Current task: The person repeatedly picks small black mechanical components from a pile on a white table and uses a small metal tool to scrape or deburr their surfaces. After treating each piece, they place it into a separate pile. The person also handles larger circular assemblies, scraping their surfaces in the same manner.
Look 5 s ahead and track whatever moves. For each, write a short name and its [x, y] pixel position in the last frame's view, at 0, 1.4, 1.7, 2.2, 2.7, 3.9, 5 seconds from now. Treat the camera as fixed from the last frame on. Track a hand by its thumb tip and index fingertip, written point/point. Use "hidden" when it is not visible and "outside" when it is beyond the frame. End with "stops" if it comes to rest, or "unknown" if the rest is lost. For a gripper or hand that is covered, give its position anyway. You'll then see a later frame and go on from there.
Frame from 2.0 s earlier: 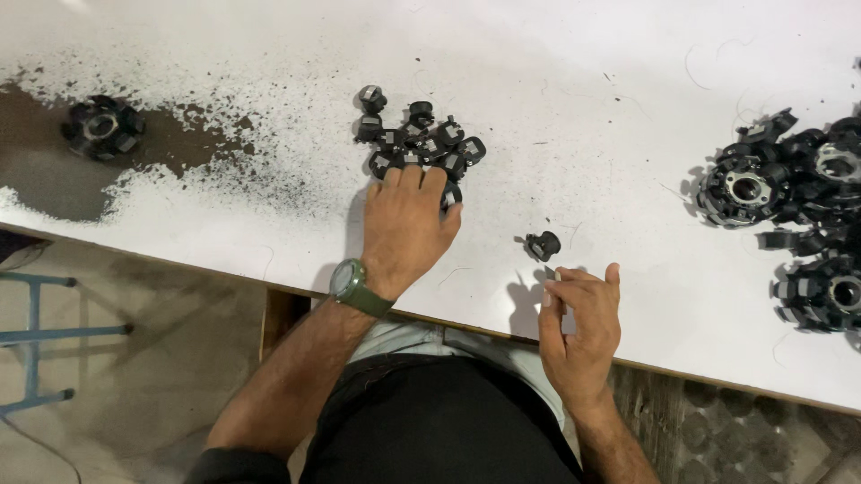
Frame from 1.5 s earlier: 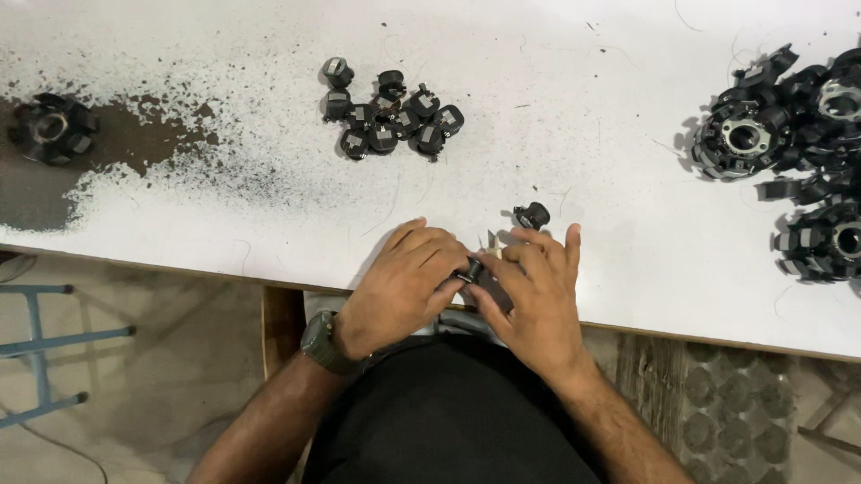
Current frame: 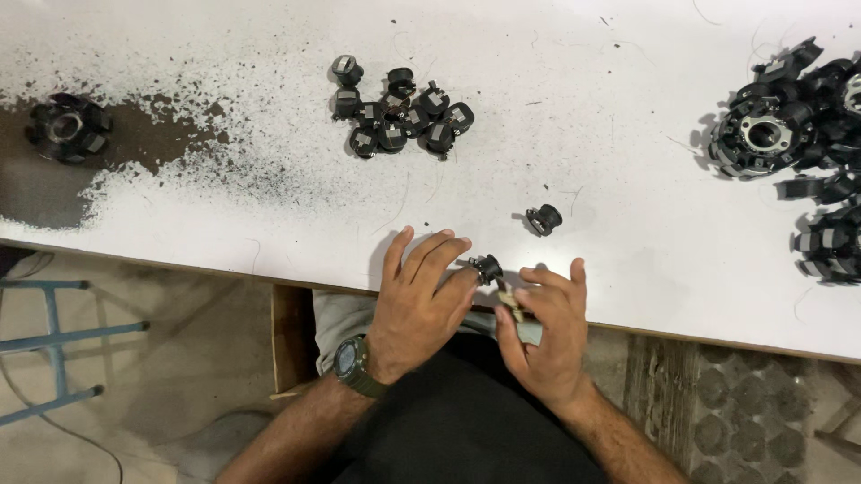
small metal scraping tool: [510, 301] [488, 297] [488, 294] [487, 286] [503, 242] [501, 251] [502, 303]
left hand: [475, 288]/[472, 275] [465, 285]/[464, 283] [467, 284]/[468, 282] [466, 284]/[465, 282] [458, 272]/[463, 264] [459, 284]/[447, 282] [470, 291]/[458, 283]
right hand: [498, 306]/[515, 291] [482, 307]/[487, 303] [489, 300]/[489, 295] [489, 299]/[486, 292] [481, 287]/[493, 255] [479, 295]/[492, 267] [494, 301]/[496, 292]

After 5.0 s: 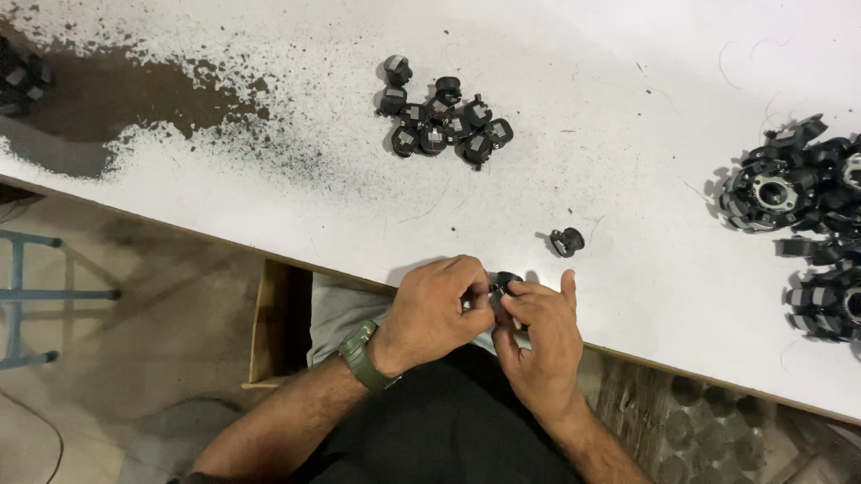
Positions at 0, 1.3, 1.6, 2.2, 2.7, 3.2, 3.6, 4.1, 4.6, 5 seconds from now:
small metal scraping tool: [511, 317] [518, 264] [519, 274] [521, 300] [498, 311] [497, 311] [492, 310] [495, 305] [526, 265] [517, 267]
small black bobbin component: [506, 285] [617, 195] stops
small black bobbin component: [476, 149] [496, 286] [497, 289] [495, 285] [493, 285] [495, 285] [492, 283] [492, 283] [499, 284] [499, 295]
left hand: [485, 301]/[474, 292] [472, 300]/[499, 270] [476, 306]/[482, 288] [476, 303]/[477, 289] [477, 303]/[480, 294] [478, 301]/[480, 291] [474, 297]/[475, 293] [474, 296]/[475, 288] [479, 292]/[487, 275] [479, 302]/[485, 290]
right hand: [502, 315]/[508, 306] [490, 305]/[512, 285] [489, 308]/[512, 292] [515, 320]/[522, 309] [492, 321]/[502, 311] [490, 320]/[499, 313] [489, 322]/[499, 318] [496, 312]/[499, 308] [496, 303]/[510, 273] [494, 313]/[503, 282]

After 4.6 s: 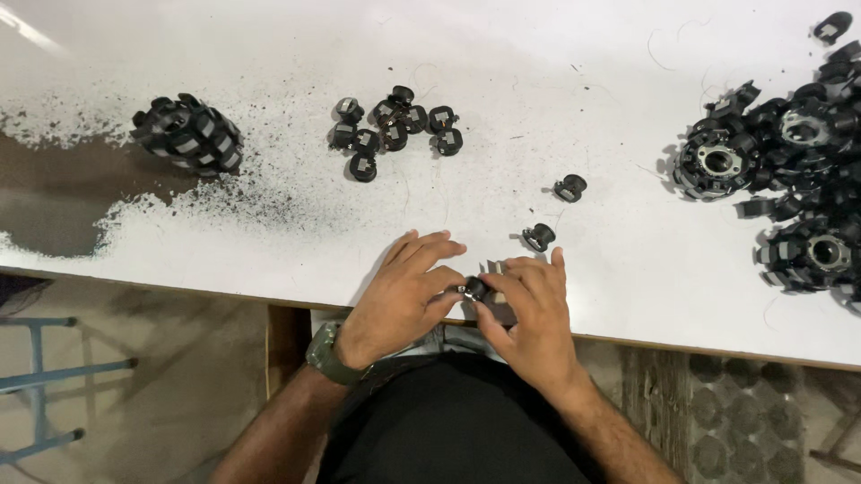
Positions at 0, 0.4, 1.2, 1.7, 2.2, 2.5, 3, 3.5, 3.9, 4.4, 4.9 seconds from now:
small metal scraping tool: [499, 268] [492, 271] [485, 278] [490, 329] [485, 322] [522, 274] [507, 274] [496, 270] [489, 267] [494, 323] [490, 326]
small black bobbin component: [475, 289] [476, 300] [468, 300] [472, 299] [474, 297] [510, 255] [534, 240] stops
small black bobbin component: [362, 167] [362, 167] [362, 167] [362, 167] [362, 167] [362, 167] [415, 218] [480, 295] [471, 299] stops
left hand: [458, 300]/[463, 283] [458, 309]/[462, 297] [447, 299]/[446, 291] [460, 310]/[448, 307] [461, 313]/[451, 310] [458, 275]/[441, 263] [426, 223]/[411, 199] [467, 307]/[467, 290] [449, 303]/[448, 296] [466, 313]/[463, 300] [460, 316]/[458, 306]
right hand: [478, 308]/[485, 277] [478, 318]/[481, 287] [470, 319]/[477, 292] [482, 330]/[486, 317] [483, 326]/[481, 315] [516, 277]/[518, 262] [497, 307]/[493, 286] [481, 318]/[486, 286] [482, 320]/[475, 286] [488, 328]/[502, 308] [486, 326]/[490, 316]

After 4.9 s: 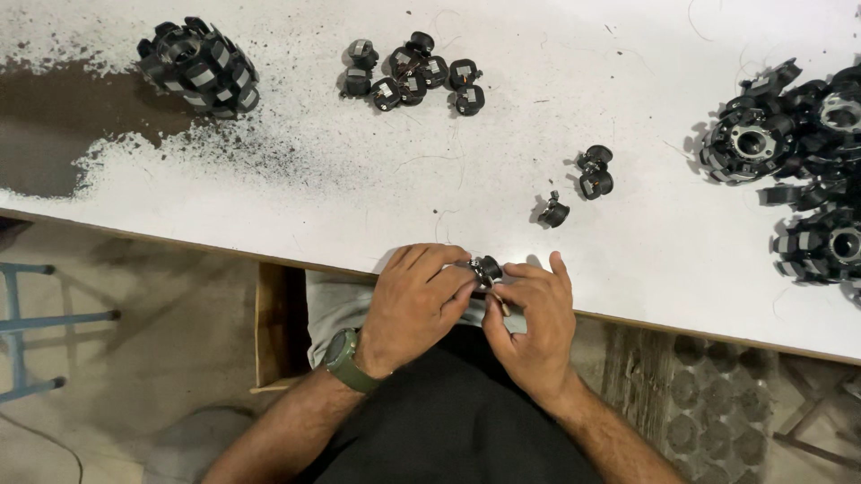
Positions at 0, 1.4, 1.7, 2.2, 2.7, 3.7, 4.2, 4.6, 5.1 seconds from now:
small metal scraping tool: [498, 300] [487, 288] [494, 285] [506, 244] [503, 248] [502, 251] [504, 304] [503, 302] [498, 292]
left hand: [468, 287]/[467, 278] [467, 282]/[470, 275] [462, 278]/[460, 264] [472, 274]/[485, 266] [473, 275]/[477, 256] [463, 274]/[465, 273] [474, 281]/[471, 277] stops
right hand: [493, 299]/[499, 290] [487, 295]/[490, 294] [497, 298]/[488, 296] [479, 292]/[493, 259] [479, 294]/[493, 263] [479, 297]/[491, 266] [495, 307]/[505, 294] [495, 303]/[501, 293] [497, 297]/[498, 286]

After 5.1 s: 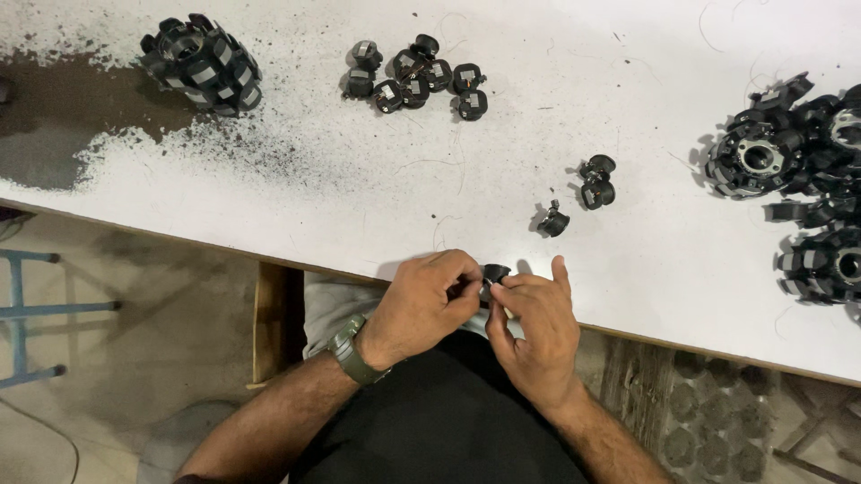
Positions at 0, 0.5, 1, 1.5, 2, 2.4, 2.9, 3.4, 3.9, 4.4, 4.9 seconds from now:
small metal scraping tool: [495, 300] [520, 248] [518, 242] [511, 257] [512, 260] [521, 282] [494, 304] [490, 300] [492, 300] [486, 295] [483, 286]
small black bobbin component: [494, 278] [588, 209] stops
small black bobbin component: [471, 105] [477, 102] [493, 270] [490, 280] [492, 277] [488, 275] stops
left hand: [477, 287]/[473, 284] [489, 113]/[461, 93] [473, 285]/[493, 250] [471, 278]/[486, 264] [463, 296]/[464, 286] [475, 302]/[467, 276] [466, 291]/[466, 283] [467, 287]/[468, 281] [473, 286]/[469, 280] [466, 287]/[465, 283] [466, 286]/[467, 266]
right hand: [493, 305]/[495, 294] [526, 277]/[512, 258] [491, 288]/[506, 255] [490, 299]/[503, 274] [487, 297]/[505, 278] [507, 302]/[512, 290] [490, 306]/[497, 293] [486, 305]/[492, 294] [487, 304]/[492, 294] [482, 309]/[487, 304] [486, 302]/[488, 294]

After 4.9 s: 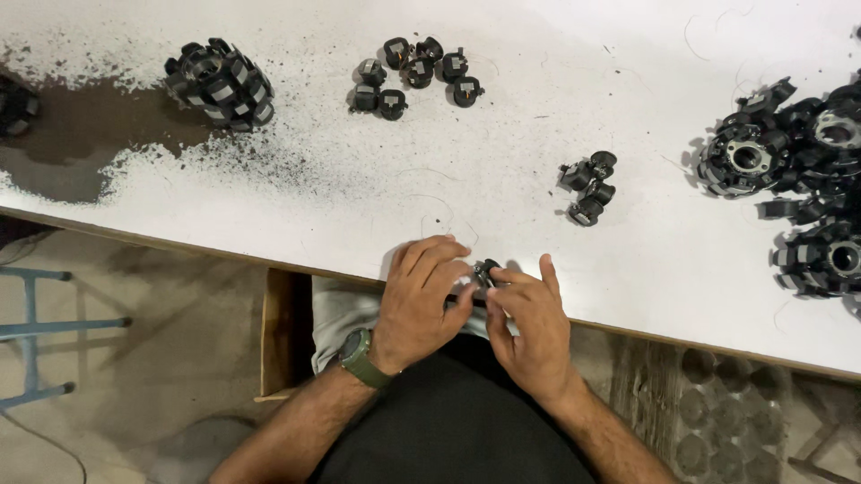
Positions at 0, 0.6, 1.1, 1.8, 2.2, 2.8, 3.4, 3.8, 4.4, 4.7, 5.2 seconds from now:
small metal scraping tool: [487, 288] [508, 257] [506, 262] [507, 261] [510, 262] [511, 263] [500, 310] [492, 304] [588, 265] [555, 254] [512, 254]
small black bobbin component: [486, 273] [484, 280] [485, 281] [484, 282] [485, 281] [486, 282] [484, 280] [485, 281] [598, 229] stops
small black bobbin component: [391, 104] [391, 104] [391, 104] [391, 104] [391, 104] [391, 104] [391, 104] [391, 104] [391, 104] [396, 89] [483, 269]
left hand: [470, 288]/[471, 268] [461, 268]/[462, 260] [461, 296]/[465, 282] [457, 287]/[452, 279] [437, 288]/[426, 263] [416, 285]/[405, 267] [465, 289]/[462, 281] [465, 291]/[461, 289] [379, 156]/[372, 115] [385, 115]/[401, 97] [496, 284]/[478, 257]
right hand: [491, 303]/[492, 295] [485, 300]/[494, 269] [479, 301]/[492, 274] [486, 302]/[499, 276] [487, 301]/[502, 279] [487, 302]/[501, 278] [494, 317]/[504, 301] [489, 307]/[492, 295] [582, 260]/[585, 253] [553, 270]/[549, 260] [484, 294]/[499, 261]

